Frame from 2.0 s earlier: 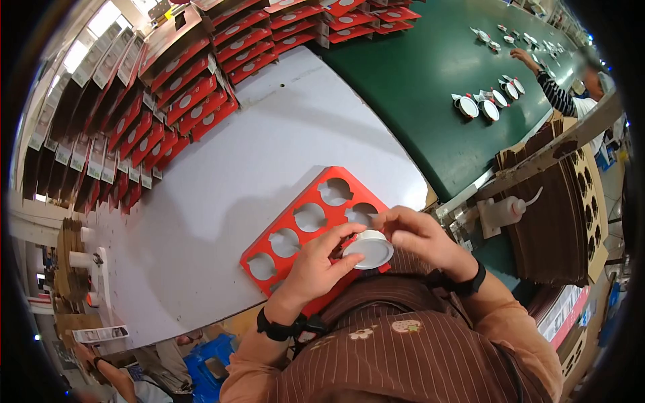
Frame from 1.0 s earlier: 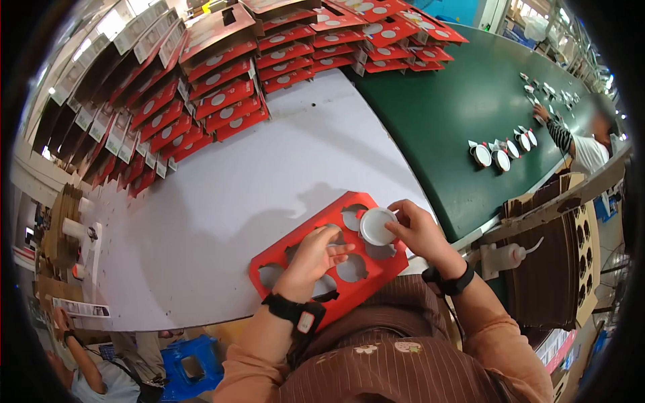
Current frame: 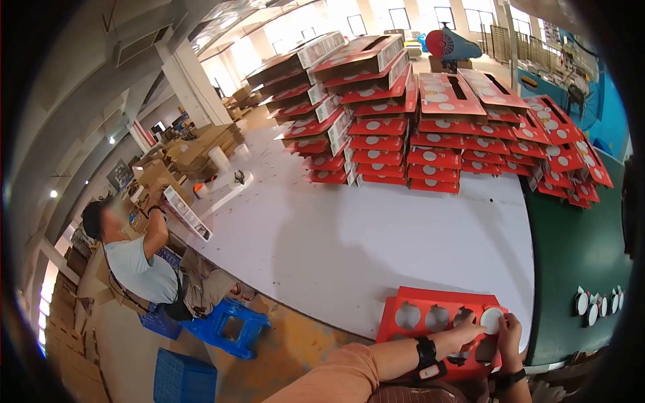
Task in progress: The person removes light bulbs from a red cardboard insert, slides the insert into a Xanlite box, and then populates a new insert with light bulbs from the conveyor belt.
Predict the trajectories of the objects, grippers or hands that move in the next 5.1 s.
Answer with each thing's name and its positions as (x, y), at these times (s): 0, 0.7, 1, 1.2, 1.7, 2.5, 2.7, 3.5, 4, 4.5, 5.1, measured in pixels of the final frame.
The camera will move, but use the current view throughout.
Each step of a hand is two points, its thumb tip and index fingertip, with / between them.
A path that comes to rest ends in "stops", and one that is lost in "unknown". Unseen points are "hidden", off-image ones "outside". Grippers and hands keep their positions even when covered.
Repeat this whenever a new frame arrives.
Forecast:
red cardboard insert: (443, 334) (464, 335) (473, 330) (473, 332) (462, 327) (428, 269) (408, 277) (446, 277) (444, 271) stops
round white light bulb: (492, 320) (494, 335) (496, 344) (494, 346) (496, 343) (489, 296) (473, 308) (472, 300) (476, 293) (487, 298) (487, 298)
round white light bulb: (582, 303) (582, 303) (582, 303) (582, 303) (582, 303) (582, 303) (582, 303) (583, 296) (566, 298) (500, 325) (490, 343)
left hand: (486, 325)/(478, 320) (492, 343)/(485, 332) (494, 351)/(485, 343) (492, 353)/(484, 345) (491, 347)/(479, 342) (473, 312)/(480, 294) (464, 318)/(476, 294) (477, 293)/(467, 290) (471, 298)/(471, 282) (497, 320)/(508, 299) (483, 354)/(503, 319)
right hand: (503, 318)/(502, 318) (511, 337)/(517, 330) (514, 351)/(512, 339) (510, 353)/(513, 342) (508, 353)/(516, 347) (503, 344)/(508, 333) (505, 352)/(501, 345) (567, 301)/(570, 300) (565, 302)/(571, 305) (510, 324)/(514, 325) (501, 333)/(498, 337)

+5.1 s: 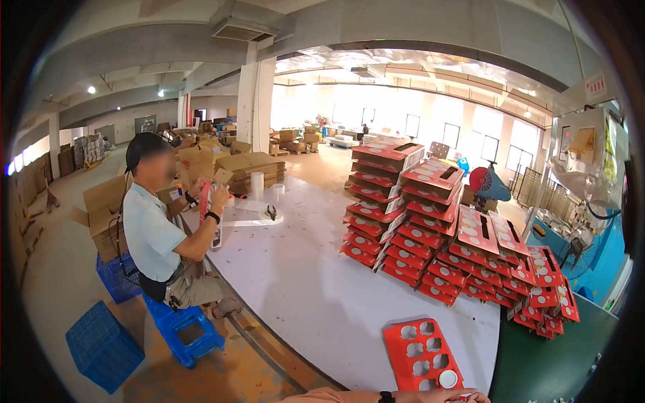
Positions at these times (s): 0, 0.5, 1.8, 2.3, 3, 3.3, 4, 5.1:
red cardboard insert: (423, 358) (423, 358) (433, 372) (438, 383) (430, 382) (440, 379) (439, 379) (472, 365)
round white light bulb: (464, 400) (456, 397) outside outside outside outside outside (452, 398)
left hand: outside/(471, 392) (450, 402)/(461, 390) (435, 390)/(425, 390) (444, 402)/outside outside outside outside/(430, 402) (446, 392)/(433, 395)
right hand: (468, 400)/(466, 402) (475, 399)/(470, 396) outside outside outside outside outside (470, 402)/(470, 398)

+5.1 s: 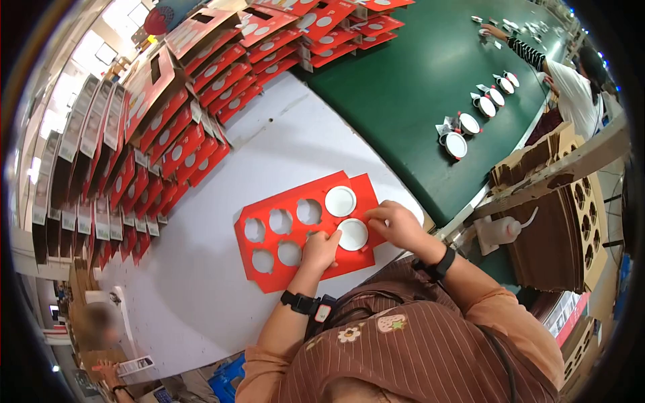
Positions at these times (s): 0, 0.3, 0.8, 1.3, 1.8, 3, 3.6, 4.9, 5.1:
round white light bulb: (352, 235) (348, 243) (364, 245) stops
round white light bulb: (456, 145) (456, 145) (455, 146) (420, 162) (356, 240) (385, 273) (368, 259) (370, 274) (360, 261)
left hand: (339, 230)/(332, 247) (341, 231)/(332, 248) (338, 240)/(327, 240) (320, 234)/(310, 217) (350, 247)/(353, 227) (374, 283)/(374, 256) (363, 270)/(353, 240) (366, 278)/(363, 247) (359, 262)/(353, 239)
right hand: (376, 221)/(371, 216) (359, 236)/(348, 227) (443, 155)/(463, 148) (403, 174)/(414, 162) (366, 251)/(365, 235) (390, 245)/(384, 244) (373, 271)/(374, 249) (370, 250)/(359, 252) (373, 251)/(365, 241)

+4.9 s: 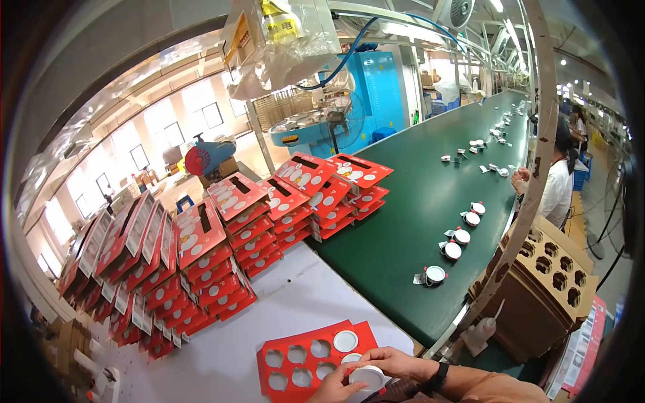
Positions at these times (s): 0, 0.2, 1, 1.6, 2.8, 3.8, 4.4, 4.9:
red cardboard insert: (312, 363) (312, 363) (314, 361) (333, 368) (339, 373) (336, 371) (312, 372) (334, 356)
round white light bulb: (366, 379) (357, 371) (371, 349) (346, 348) (341, 359) (346, 352) (319, 350) (319, 350)
left hand: (364, 384)/(360, 363) (358, 375)/(353, 359) (317, 351)/(311, 352) (322, 361)/(318, 355) (342, 368)/(338, 368) (339, 365)/(332, 358) (313, 360)/(314, 360) (302, 370)/(292, 361)
right hand: (365, 363)/(357, 366) (366, 363)/(361, 359) (377, 350)/(380, 339) (350, 346)/(354, 339) (350, 357)/(352, 350) (359, 372)/(347, 362) (411, 297)/(410, 288) (424, 281)/(436, 280)

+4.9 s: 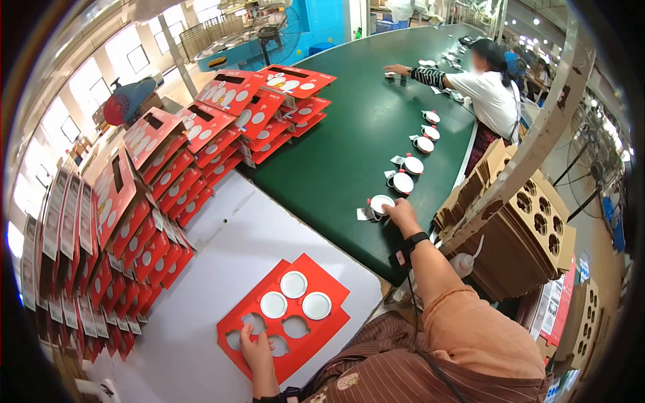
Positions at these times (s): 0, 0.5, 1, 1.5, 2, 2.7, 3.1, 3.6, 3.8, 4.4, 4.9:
red cardboard insert: (282, 317) (282, 317) (282, 317) (282, 317) (282, 317) (282, 317) (277, 326) (283, 327) (284, 327) (288, 322) (281, 342)
round white light bulb: (382, 206) (339, 254) (332, 318) (350, 335) (346, 326) (340, 316) (341, 313) (306, 322) (308, 322) (308, 323) (316, 314)
left hand: (263, 332)/(249, 323) (314, 305)/(300, 284) (320, 328)/(304, 299) (334, 337)/(334, 312) (339, 331)/(337, 311) (316, 335)/(311, 320) (287, 340)/(283, 336) (298, 338)/(295, 335) (301, 340)/(296, 333) (309, 332)/(305, 330) (310, 351)/(306, 349)
right hand: (382, 206)/(395, 204) (351, 254)/(354, 252) (350, 313)/(341, 303) (356, 324)/(355, 325) (359, 330)/(357, 317) (350, 321)/(355, 310) (344, 310)/(346, 307) (309, 319)/(312, 309) (310, 320)/(314, 311) (316, 315)/(318, 309) (324, 308)/(315, 297)

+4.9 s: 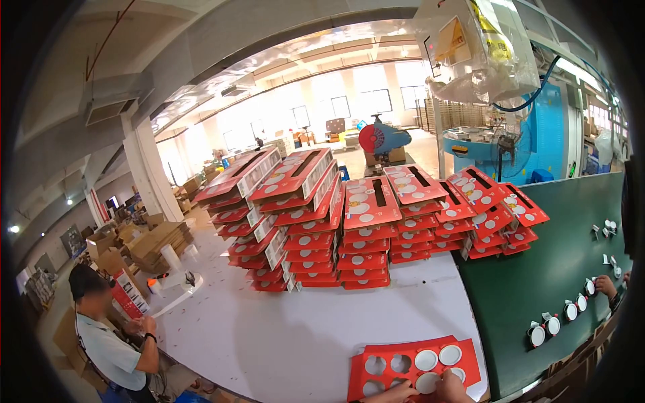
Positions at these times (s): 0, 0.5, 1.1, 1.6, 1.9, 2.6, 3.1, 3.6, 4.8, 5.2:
red cardboard insert: (413, 372) (416, 370) (423, 367) (418, 357) (418, 357) (418, 357) (418, 357) (418, 357) (418, 357) (414, 366)
round white light bulb: (427, 383) (430, 379) (435, 379) (433, 367) stops
round white light bulb: (537, 335) (537, 335) (537, 335) (532, 337) (514, 335) (449, 381) (441, 396) (435, 398) (440, 377) (427, 361)
left hand: (421, 391)/(419, 389) (419, 388)/(417, 383) (418, 387)/(418, 379) (419, 376)/(410, 370) (415, 372)/(411, 358) (434, 384)/(451, 362) (437, 396)/(447, 371) (426, 398)/(439, 381) (413, 383)/(420, 357) (397, 353)/(395, 351)
right hand: (438, 382)/(440, 371) (431, 394)/(438, 379) (436, 399)/(440, 381) (529, 343)/(542, 340) (511, 342)/(521, 337) (443, 389)/(452, 372) (449, 390)/(445, 387) (448, 382)/(442, 381) (444, 384)/(449, 370) (434, 358)/(438, 352)

